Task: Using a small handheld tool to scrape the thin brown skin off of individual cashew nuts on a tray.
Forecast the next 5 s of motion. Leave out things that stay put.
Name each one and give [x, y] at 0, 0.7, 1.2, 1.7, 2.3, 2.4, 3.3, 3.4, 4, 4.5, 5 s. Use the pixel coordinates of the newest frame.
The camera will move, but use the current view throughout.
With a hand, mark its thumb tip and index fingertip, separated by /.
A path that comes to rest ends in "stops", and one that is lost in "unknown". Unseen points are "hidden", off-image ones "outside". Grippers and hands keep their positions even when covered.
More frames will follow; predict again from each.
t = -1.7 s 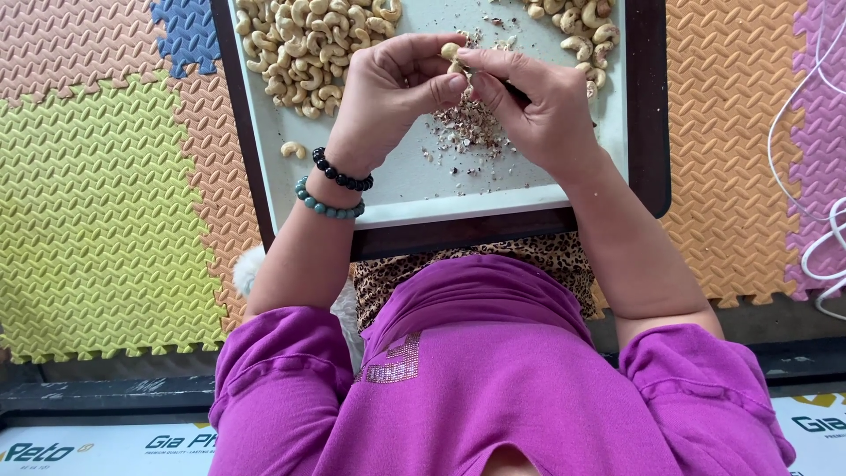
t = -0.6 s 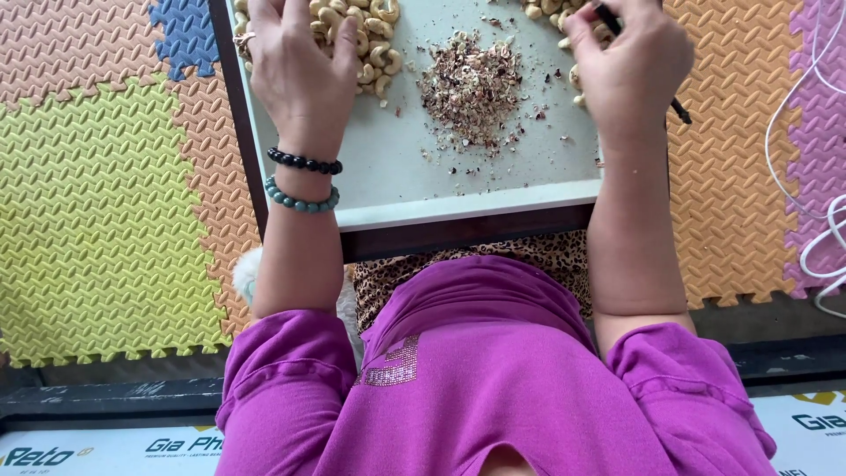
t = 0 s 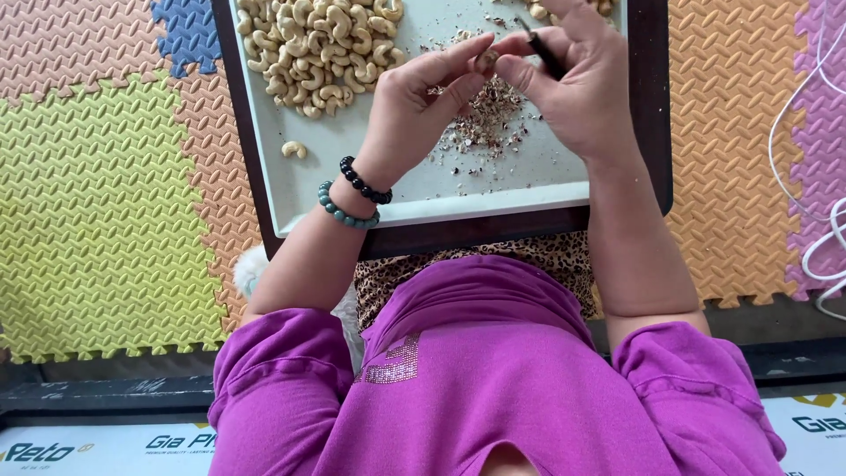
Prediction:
small black-handled scraping knife: [547, 58] [546, 71] [534, 72] [544, 66] [534, 77] [530, 89] [521, 89] [521, 90] [528, 90] stops
cashew nut with brown skin patches: [486, 61] [478, 65] [472, 67] [471, 71] [468, 61] [468, 60] [463, 46] [463, 46] [471, 53] stops
left hand: [481, 85]/[485, 40] [473, 80]/[480, 52] [468, 82]/[470, 63] [457, 70]/[471, 55] [445, 54]/[459, 30] [444, 56]/[455, 32] [455, 64]/[458, 35] [457, 64]/[457, 40] [464, 71]/[462, 44] [459, 68]/[459, 40] [465, 73]/[465, 46]
right hand: [496, 64]/outside [481, 73]/[515, 6] [465, 86]/outside [471, 83]/[503, 0] [500, 51]/[490, 17] [479, 72]/[478, 34] [478, 68]/[472, 40] [479, 62]/[473, 40] [483, 65]/[479, 47] stops

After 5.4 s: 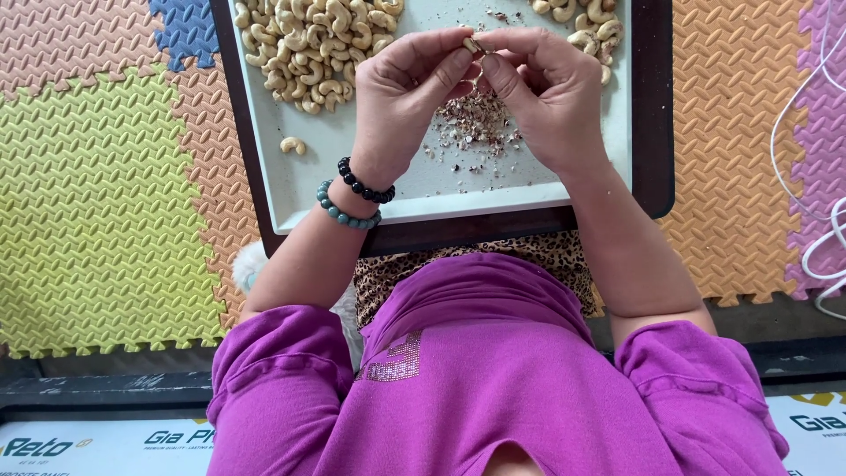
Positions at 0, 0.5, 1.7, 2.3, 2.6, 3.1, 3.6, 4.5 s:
left hand: [464, 63]/[467, 34] [467, 66]/[466, 32] [464, 72]/[462, 38] [464, 71]/[462, 44] [466, 76]/[464, 45] [462, 69]/[460, 42] [462, 73]/[461, 52] [472, 79]/[441, 5]

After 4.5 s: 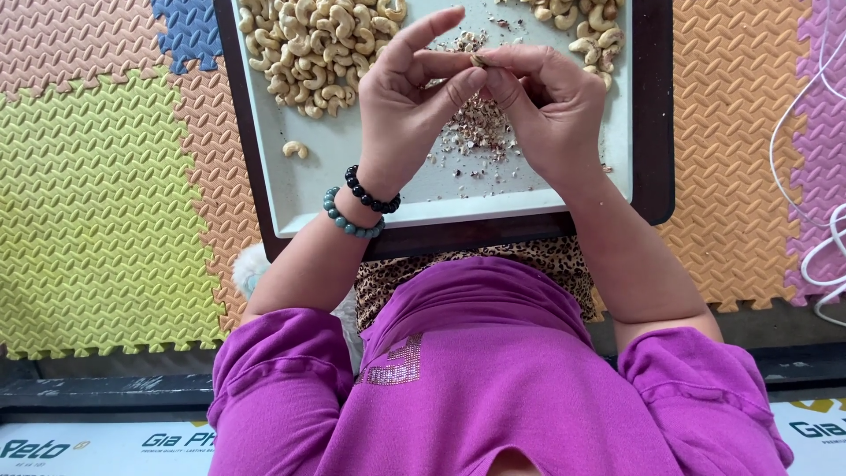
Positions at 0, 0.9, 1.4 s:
left hand: [478, 86]/[449, 13] [462, 68]/[462, 42] [469, 74]/[471, 49]

